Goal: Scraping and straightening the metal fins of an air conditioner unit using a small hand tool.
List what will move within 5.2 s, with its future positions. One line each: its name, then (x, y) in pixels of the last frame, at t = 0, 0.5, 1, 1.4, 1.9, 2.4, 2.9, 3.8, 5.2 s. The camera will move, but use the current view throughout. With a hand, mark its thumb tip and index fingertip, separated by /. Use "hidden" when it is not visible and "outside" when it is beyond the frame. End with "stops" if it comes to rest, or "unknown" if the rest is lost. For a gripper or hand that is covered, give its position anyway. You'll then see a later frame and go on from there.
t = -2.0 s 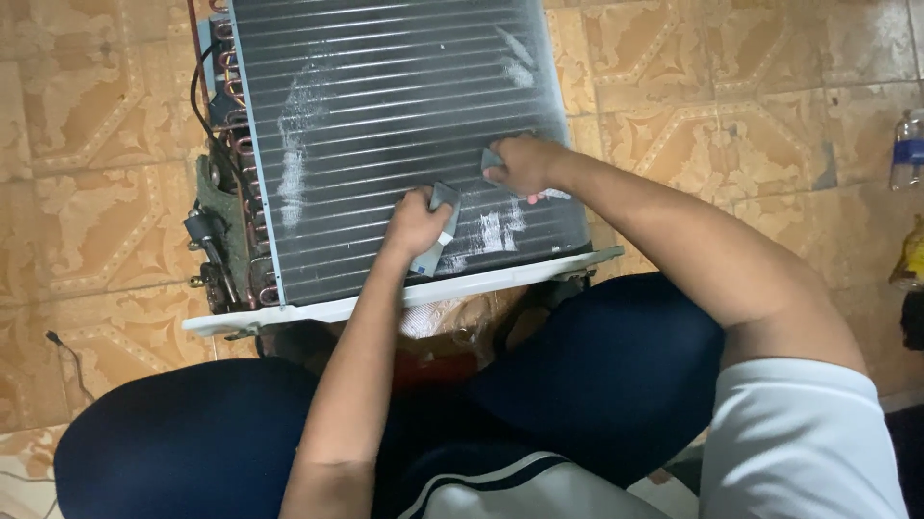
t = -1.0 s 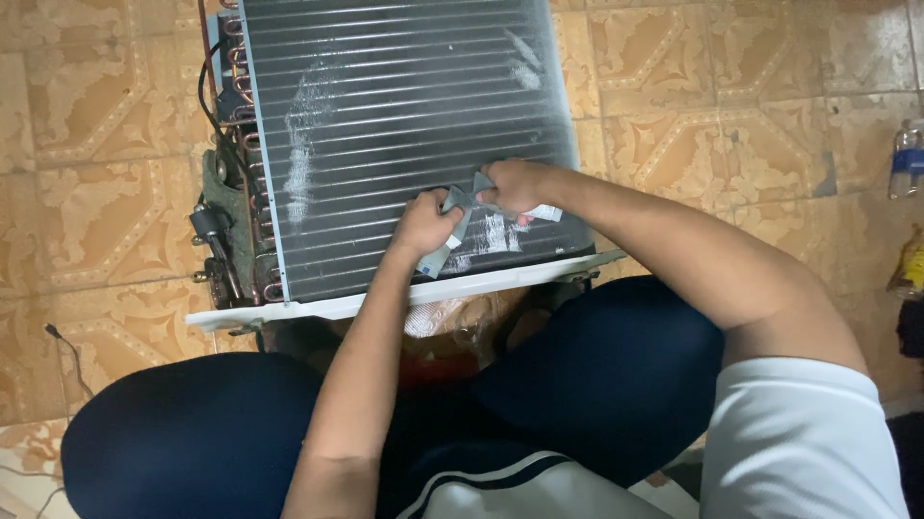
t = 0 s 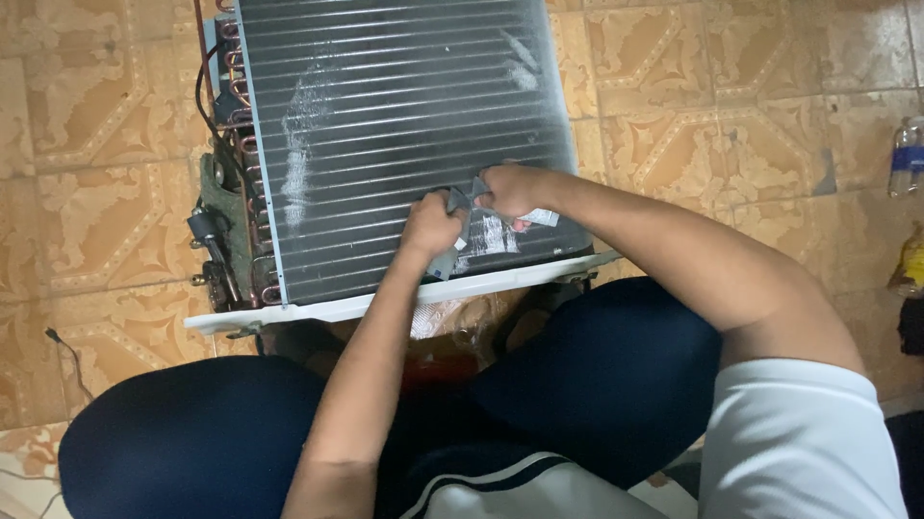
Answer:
flat metal scraper strip: (453, 235) (453, 235) (452, 236) (452, 234) (453, 236) (456, 236) (454, 235) (453, 234) (420, 224)
flat metal scraper strip: (514, 203) (515, 203) (513, 205) (514, 205) (513, 205) (512, 205) (513, 203) (514, 203) (504, 179)
left hand: (462, 215)/(450, 204) (463, 217)/(454, 209) (464, 216)/(455, 207) (464, 218)/(454, 207) (461, 218)/(452, 209) (463, 215)/(452, 205) (462, 216)/(452, 205) (460, 215)/(451, 207) (436, 217)/(427, 200)
right hand: (483, 191)/(493, 195) (484, 196)/(495, 203) (480, 204)/(495, 205) (481, 204)/(494, 199) (482, 202)/(495, 200) (484, 196)/(495, 198) (482, 200)/(498, 204) (483, 198)/(500, 206) (480, 181)/(489, 170)

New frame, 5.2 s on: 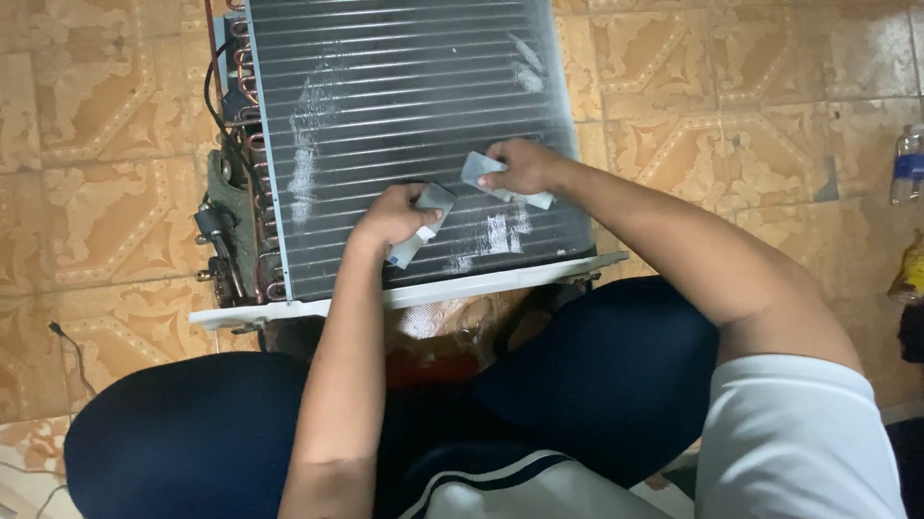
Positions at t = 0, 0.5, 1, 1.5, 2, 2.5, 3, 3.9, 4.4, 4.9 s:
flat metal scraper strip: (422, 225) (410, 213) (409, 214) (409, 214) (410, 216) (412, 216) (491, 211) (496, 208) stops
flat metal scraper strip: (505, 182) (500, 190) (498, 174) (538, 158) (538, 173) (546, 162) (560, 172) (563, 180) (570, 188) (556, 175)
left hand: (437, 218)/(428, 202) (425, 199)/(412, 177) (424, 202)/(412, 178) (424, 202)/(412, 177) (423, 204)/(413, 180) (427, 203)/(415, 179) (502, 191)/(487, 181) (507, 190)/(491, 176) (506, 193)/(489, 180) (505, 189)/(484, 169)
right hand: (481, 183)/(490, 172) (482, 190)/(492, 185) (493, 172)/(501, 171) (528, 159)/(539, 155) (527, 173)/(543, 167) (529, 169)/(544, 153) (536, 178)/(539, 152) (526, 184)/(535, 176) (535, 195)/(541, 188) (535, 176)/(537, 163)

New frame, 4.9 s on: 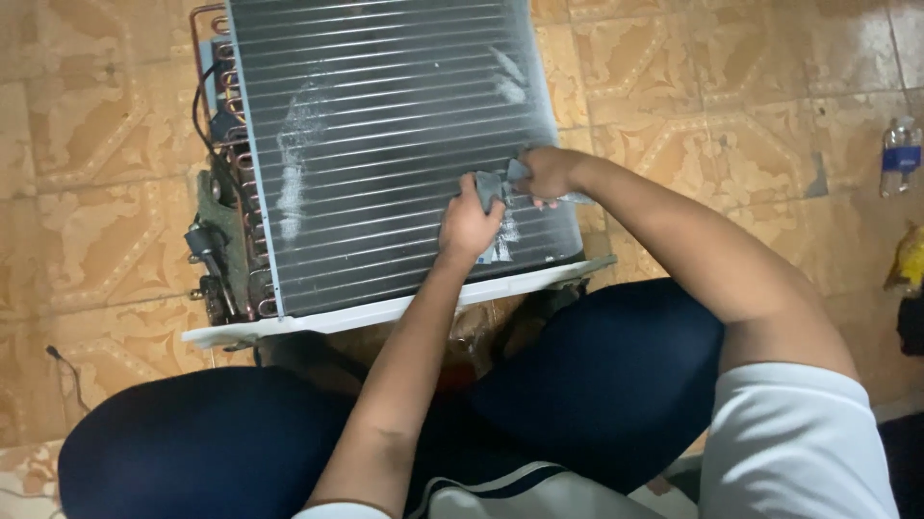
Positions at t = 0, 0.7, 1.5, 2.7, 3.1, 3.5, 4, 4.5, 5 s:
flat metal scraper strip: (544, 185) (535, 168) (545, 174) (549, 178) (551, 180) (548, 182) (539, 188) stops
right hand: (523, 187)/(525, 175) (523, 174)/(528, 161) (524, 182)/(531, 176) (527, 182)/(531, 172) (527, 185)/(530, 171) (520, 198)/(522, 176) (517, 188)/(518, 178) (514, 190)/(517, 186) (510, 191)/(518, 194)

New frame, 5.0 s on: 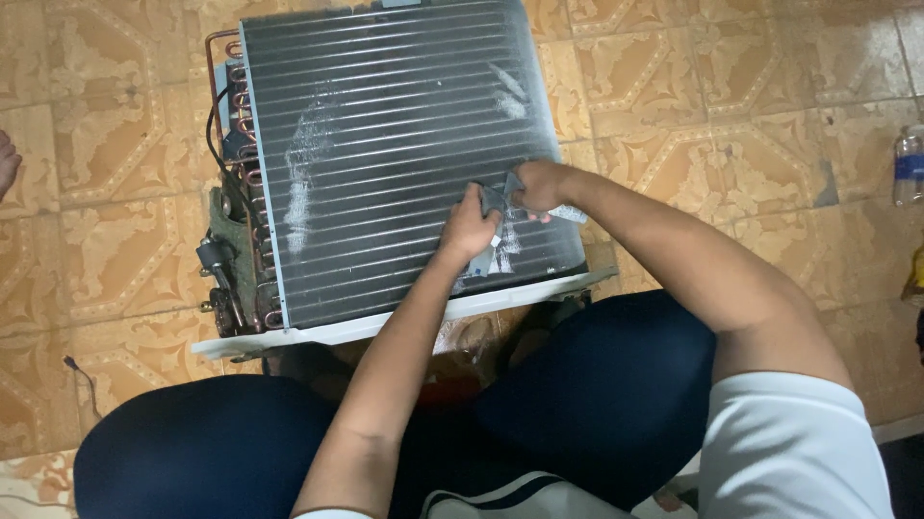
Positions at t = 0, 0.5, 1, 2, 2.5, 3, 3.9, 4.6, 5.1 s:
flat metal scraper strip: (488, 231) (492, 229) (436, 202) (394, 213) stops
flat metal scraper strip: (543, 200) (543, 202) (528, 156) (508, 167) (507, 167) (508, 167) (516, 166) (496, 185) (496, 185)
air conditioner unit with metal fins: (397, 164) (397, 164) (397, 164) (397, 164) (397, 164) (397, 164) (380, 159) stops
left hand: (494, 213)/(482, 197) (497, 211)/(485, 193) (443, 182)/(431, 166) unknown
right hand: (515, 200)/(523, 203) (513, 206)/(514, 189) (492, 169)/(502, 156) (502, 175)/(507, 168) (505, 176)/(499, 161) (501, 176)/(497, 164) (510, 176)/(510, 160) (494, 298)/(488, 271) (490, 283)/(496, 269)

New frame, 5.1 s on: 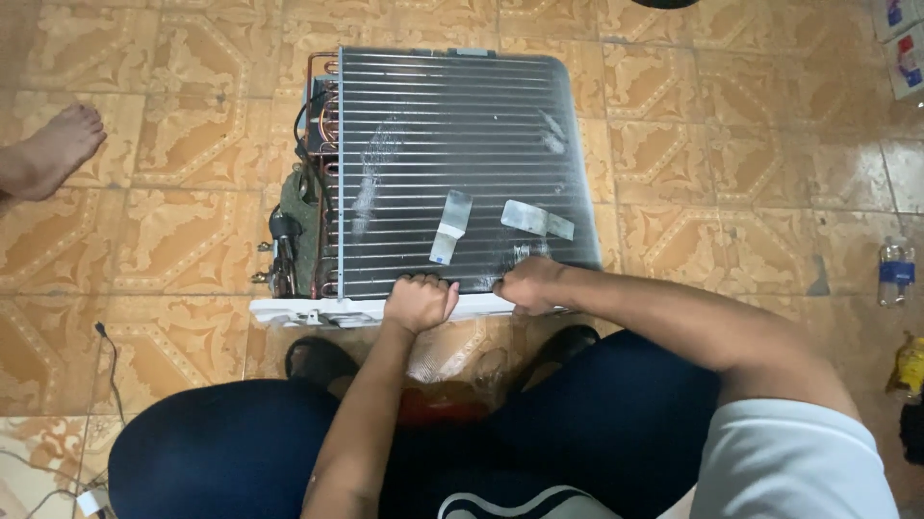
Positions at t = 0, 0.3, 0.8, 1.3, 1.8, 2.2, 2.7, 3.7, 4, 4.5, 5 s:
flat metal scraper strip: (450, 228) (450, 228) (450, 228) (450, 228) (450, 228) (450, 228) (450, 228) (452, 242) (454, 247) (486, 265) (489, 265)
flat metal scraper strip: (537, 221) (537, 221) (537, 221) (537, 221) (537, 221) (537, 221) (537, 221) (532, 248) (532, 247) (563, 264) (552, 247)
air conditioner unit with metal fins: (437, 179) (440, 179) (432, 181) (436, 182) (443, 177) (445, 174) (442, 162) (456, 171) stops
left hand: (454, 286)/(437, 292) (454, 286)/(438, 290) (456, 285)/(440, 289) (453, 283)/(438, 290) (427, 280)/(410, 285) (423, 281)/(407, 289) (422, 285)/(406, 296) (457, 263)/(432, 252) (448, 266)/(436, 255) (475, 287)/(473, 274) (480, 285)/(475, 274)
right hand: (517, 307)/(524, 296) (514, 308)/(519, 290) (515, 307)/(515, 286) (504, 310)/(519, 294) (487, 315)/(501, 290) (486, 317)/(499, 294) (495, 323)/(509, 310) (531, 261)/(535, 235) (547, 264)/(541, 253) (568, 273)/(564, 263) (553, 268)/(554, 271)

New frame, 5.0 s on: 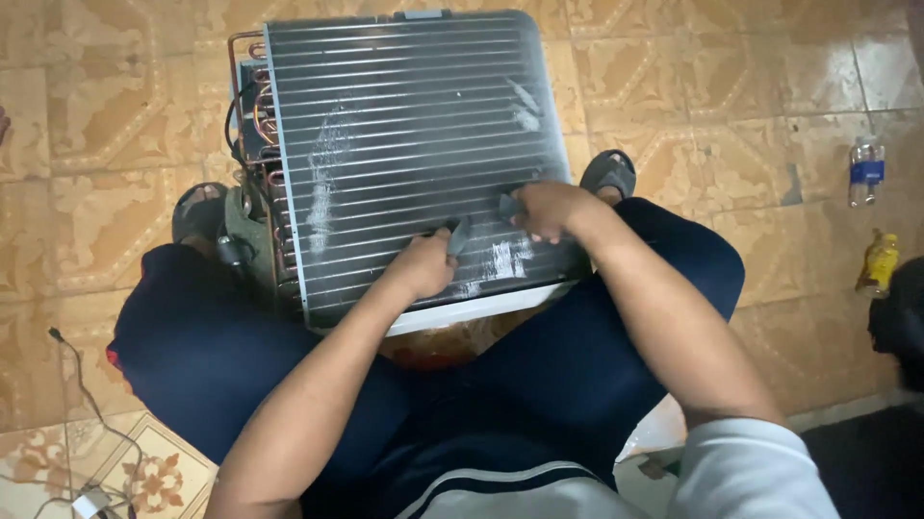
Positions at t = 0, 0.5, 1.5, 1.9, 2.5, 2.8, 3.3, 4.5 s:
flat metal scraper strip: (520, 211) (503, 212) (486, 232) (483, 233) (481, 233) (480, 231) (479, 231) (488, 228)
right hand: (523, 229)/(524, 228) (512, 219)/(524, 228) (486, 242)/(490, 231) (478, 238)/(494, 240) (479, 242)/(501, 252) (479, 241)/(500, 252) (478, 239)/(496, 251) (492, 227)/(504, 240)

